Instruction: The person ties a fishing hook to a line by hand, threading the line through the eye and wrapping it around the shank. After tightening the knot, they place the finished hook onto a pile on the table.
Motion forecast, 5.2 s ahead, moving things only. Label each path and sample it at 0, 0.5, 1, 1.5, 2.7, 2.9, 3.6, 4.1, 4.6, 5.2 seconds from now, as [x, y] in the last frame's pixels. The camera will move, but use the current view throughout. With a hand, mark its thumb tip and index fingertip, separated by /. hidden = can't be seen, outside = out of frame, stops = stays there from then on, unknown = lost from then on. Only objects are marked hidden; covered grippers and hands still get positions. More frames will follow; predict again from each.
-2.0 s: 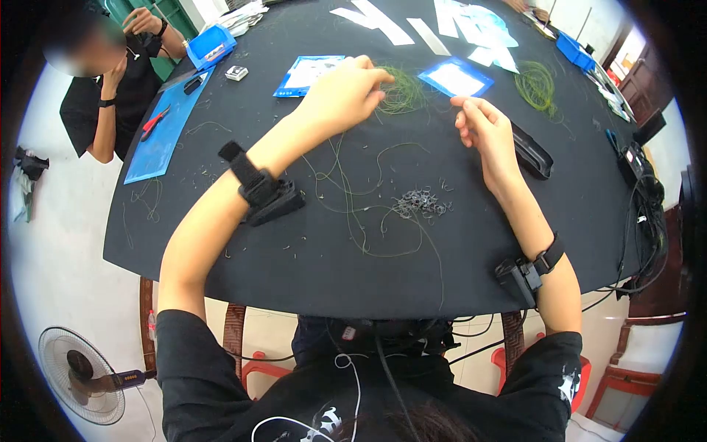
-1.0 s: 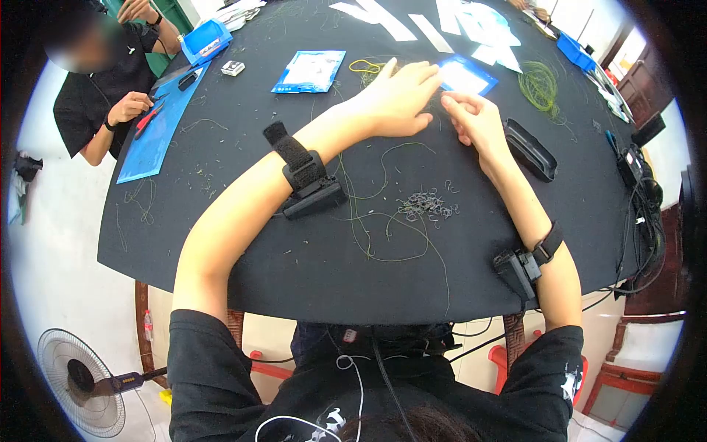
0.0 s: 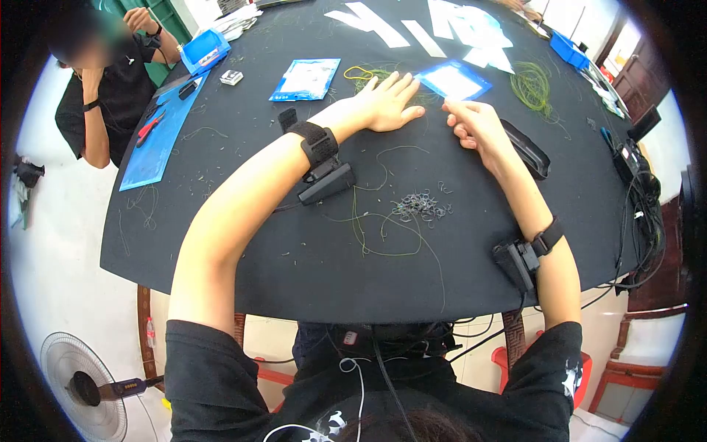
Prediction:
green fishing line strand: [437, 103] [455, 82] [477, 82] [485, 127] [392, 158] [398, 141] [394, 161] [390, 165] stops
left hand: [422, 111]/[416, 80] [422, 111]/[417, 79] [413, 85]/[418, 52] [450, 206]/[442, 201] [381, 137]/[393, 140] [366, 138]/[378, 140] [375, 154]/[379, 155] [380, 166]/[383, 167] [371, 152]/[374, 157] [382, 165]/[383, 179]
right hand: [448, 102]/[447, 112] [506, 69]/[499, 68] [545, 71]/[533, 66] [546, 78]/[537, 74] [396, 170]/[389, 179] [404, 160]/[397, 169] [399, 164]/[382, 146] [399, 167]/[393, 158] [394, 173]/[386, 161] [400, 172]/[397, 164]

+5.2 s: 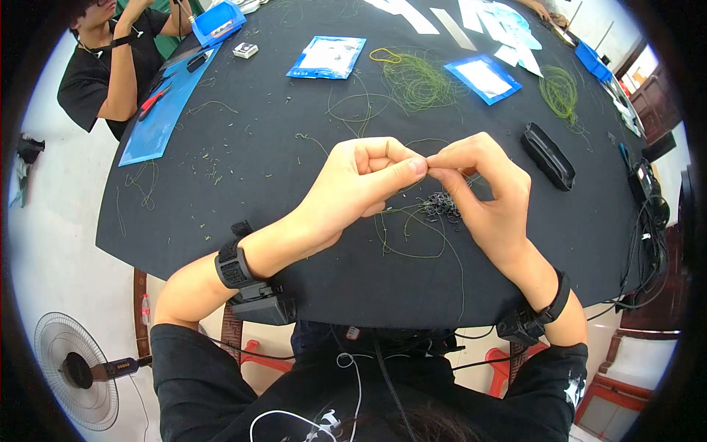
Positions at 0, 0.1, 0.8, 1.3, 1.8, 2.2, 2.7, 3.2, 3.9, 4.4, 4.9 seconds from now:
green fishing line strand: [428, 167] [427, 164] [429, 162] [429, 163] [431, 162] [432, 163] [428, 165] [432, 159] [450, 155] [430, 140] [429, 169]
small dark fishing hook: [426, 166] [426, 161] [437, 157] [428, 163] [428, 161] [430, 164] [428, 164] [426, 157] hidden hidden [416, 191]
left hand: [422, 161]/[418, 176] [420, 157]/[420, 175] [400, 153]/[409, 147] [423, 165]/[424, 165] [419, 161]/[421, 163] [424, 166]/[430, 154] [422, 168]/[419, 165] [417, 158]/[417, 158] [408, 140]/[412, 156] [371, 130]/[369, 131] [395, 186]/[396, 178]
right hand: [438, 170]/[437, 161] [439, 170]/[440, 161] [453, 161]/[451, 153] [443, 167]/[443, 162] unknown

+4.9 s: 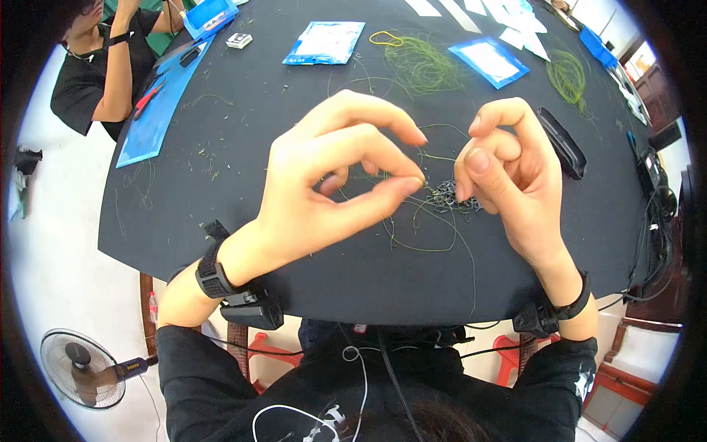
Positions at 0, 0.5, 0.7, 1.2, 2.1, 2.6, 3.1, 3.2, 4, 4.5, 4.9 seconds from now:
green fishing line strand: [440, 158] [439, 176] [438, 177] [419, 185] [442, 215] [435, 208] [426, 200] [433, 211] [418, 213] [444, 224] [417, 207]
small dark fishing hook: [426, 183] [422, 184] [423, 184] [416, 176] [426, 190] [431, 201] [419, 178] [426, 191] [426, 186] [439, 225] [426, 186]
left hand: [402, 178]/[403, 169] [390, 188]/[392, 181] [388, 188]/[390, 183] [386, 184]/[383, 180] [391, 197]/[403, 190] [396, 211]/[404, 203] [390, 186]/[391, 180] [394, 200]/[400, 191] [396, 195]/[399, 189] [405, 228]/[419, 222] [395, 196]/[401, 187]
right hand: [476, 155]/[472, 124] [474, 173]/[486, 147] [472, 178]/[483, 152] [433, 197]/[440, 186] [442, 220]/[457, 195] [445, 196]/[453, 200] [431, 237]/[438, 223] [451, 222]/[456, 210] [419, 250]/[427, 236] [445, 180]/[450, 175] [417, 233]/[431, 232]

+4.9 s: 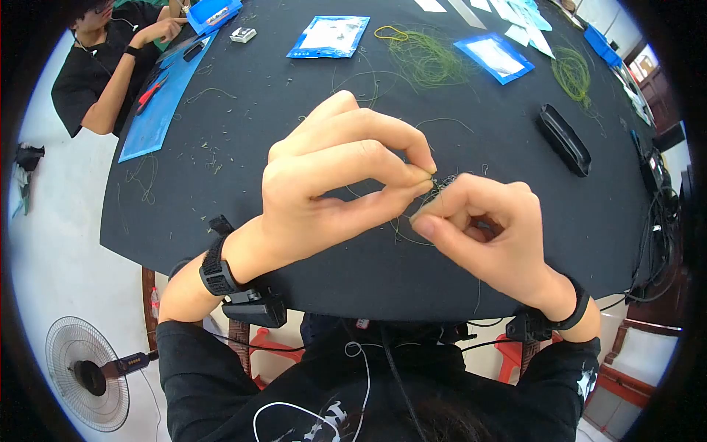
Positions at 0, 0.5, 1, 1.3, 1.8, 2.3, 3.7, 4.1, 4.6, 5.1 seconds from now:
green fishing line strand: [424, 201] [452, 202] [438, 205] [428, 210] [451, 223] [430, 205] [453, 233] [421, 225] [458, 218] [422, 226]
small dark fishing hook: [434, 180] [445, 210] [438, 196] [435, 185] [447, 213] [436, 186] [449, 229] [434, 193] [451, 237] [435, 193]
left hand: [402, 190]/[409, 180] [413, 215]/[427, 205] [409, 211]/[420, 197] [406, 195]/[416, 184] [416, 222]/[426, 208] [405, 192]/[416, 185] [414, 231]/[424, 225] [409, 202]/[411, 193] [422, 235]/[426, 233] [416, 202]/[404, 194]
right hand: [424, 228]/[438, 227] [470, 187]/[473, 178] [421, 211]/[426, 212] [437, 233]/[443, 230] [430, 188]/[432, 189] [442, 225]/[448, 223] [455, 195]/[462, 188] [418, 259]/[425, 248] [472, 190]/[479, 179] [414, 255]/[430, 252]

